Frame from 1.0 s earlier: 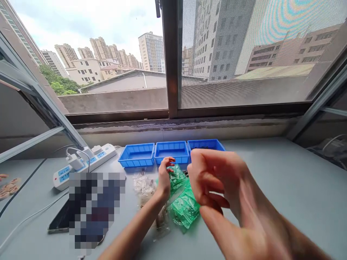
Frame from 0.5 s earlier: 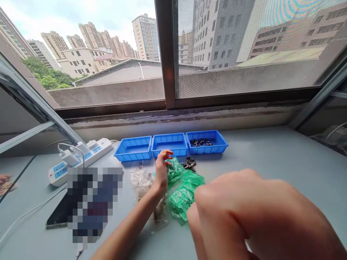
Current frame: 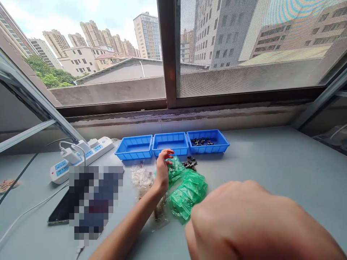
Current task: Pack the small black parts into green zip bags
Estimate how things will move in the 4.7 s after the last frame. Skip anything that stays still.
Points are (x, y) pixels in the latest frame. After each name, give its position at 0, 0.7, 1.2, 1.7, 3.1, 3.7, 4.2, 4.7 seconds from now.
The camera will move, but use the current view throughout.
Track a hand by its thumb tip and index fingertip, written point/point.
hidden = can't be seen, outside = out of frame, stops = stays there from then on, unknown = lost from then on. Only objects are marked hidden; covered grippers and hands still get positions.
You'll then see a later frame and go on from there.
small black part: hidden hidden hidden hidden (189, 165) (190, 159) (198, 137) hidden
left hand: (166, 150)/(172, 153) (166, 150)/(172, 153) (166, 153)/(173, 154) (166, 153)/(173, 154) (188, 159)/(190, 162) (182, 156)/(188, 162) (179, 158)/(184, 159) (179, 158)/(184, 159)

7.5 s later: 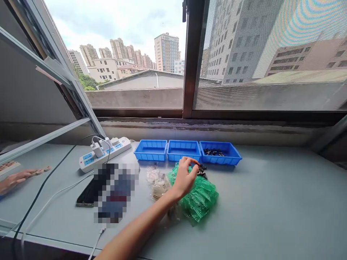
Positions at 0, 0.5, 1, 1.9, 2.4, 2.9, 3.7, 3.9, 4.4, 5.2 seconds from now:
small black part: hidden hidden hidden (204, 167) (202, 166) (202, 170) (214, 153) (222, 151) (226, 149) (225, 147)

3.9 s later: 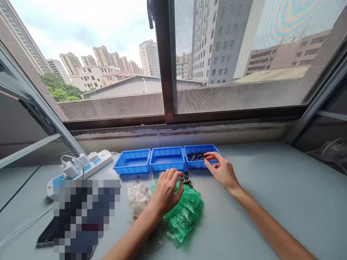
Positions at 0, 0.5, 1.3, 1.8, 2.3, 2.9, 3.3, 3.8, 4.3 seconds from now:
left hand: (180, 181)/(183, 178) (181, 187)/(185, 185) (185, 188)/(188, 187) (188, 190)/(189, 188) (189, 190)/(191, 189) (190, 191)/(192, 190) (190, 188)/(190, 181) (189, 186)/(189, 181) (189, 184)/(187, 182)
right hand: (204, 159)/(203, 157) (210, 154)/(207, 155) (210, 154)/(206, 153) (192, 182)/(184, 177) (191, 182)/(190, 185) (195, 180)/(194, 183) (192, 180)/(189, 179) (189, 181)/(189, 174) (187, 178)/(188, 174)

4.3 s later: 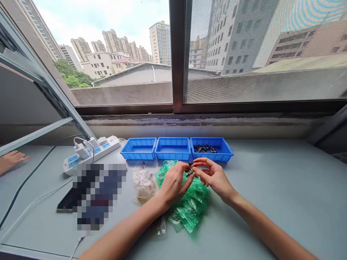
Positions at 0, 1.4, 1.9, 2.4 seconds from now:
small black part: (191, 167) (212, 149) stops
left hand: (192, 174)/(191, 172) (172, 153)/(183, 160) (174, 158)/(183, 162) (174, 158)/(183, 162)
right hand: (191, 168)/(192, 164) (213, 148)/(210, 152) stops

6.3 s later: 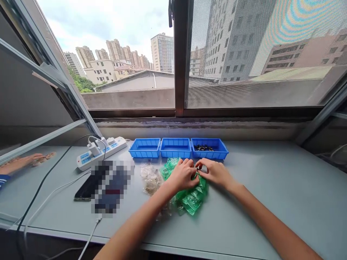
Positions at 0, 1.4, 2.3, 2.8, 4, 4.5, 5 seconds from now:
small black part: (196, 168) (197, 158) (196, 157) (196, 157) hidden hidden hidden
left hand: (197, 177)/(192, 181) (195, 161)/(196, 161) stops
right hand: (199, 170)/(196, 170) (197, 161)/(196, 157) (196, 159)/(195, 157) (197, 158)/(194, 156) (168, 187)/(177, 190) unknown

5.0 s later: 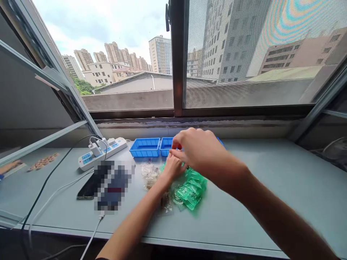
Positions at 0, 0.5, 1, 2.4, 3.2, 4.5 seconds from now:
small black part: hidden hidden (189, 162) (194, 156) (191, 161) (197, 154)
left hand: (186, 158)/(186, 158) (186, 162)/(185, 162) (187, 164)/(186, 164) (193, 161)/(193, 157) (192, 163)/(191, 160) (190, 162)/(191, 163)
right hand: (175, 151)/(179, 152) (190, 162)/(188, 161) (192, 162)/(190, 162) (192, 156)/(191, 155) (189, 161)/(191, 157) (196, 154)/(196, 155)

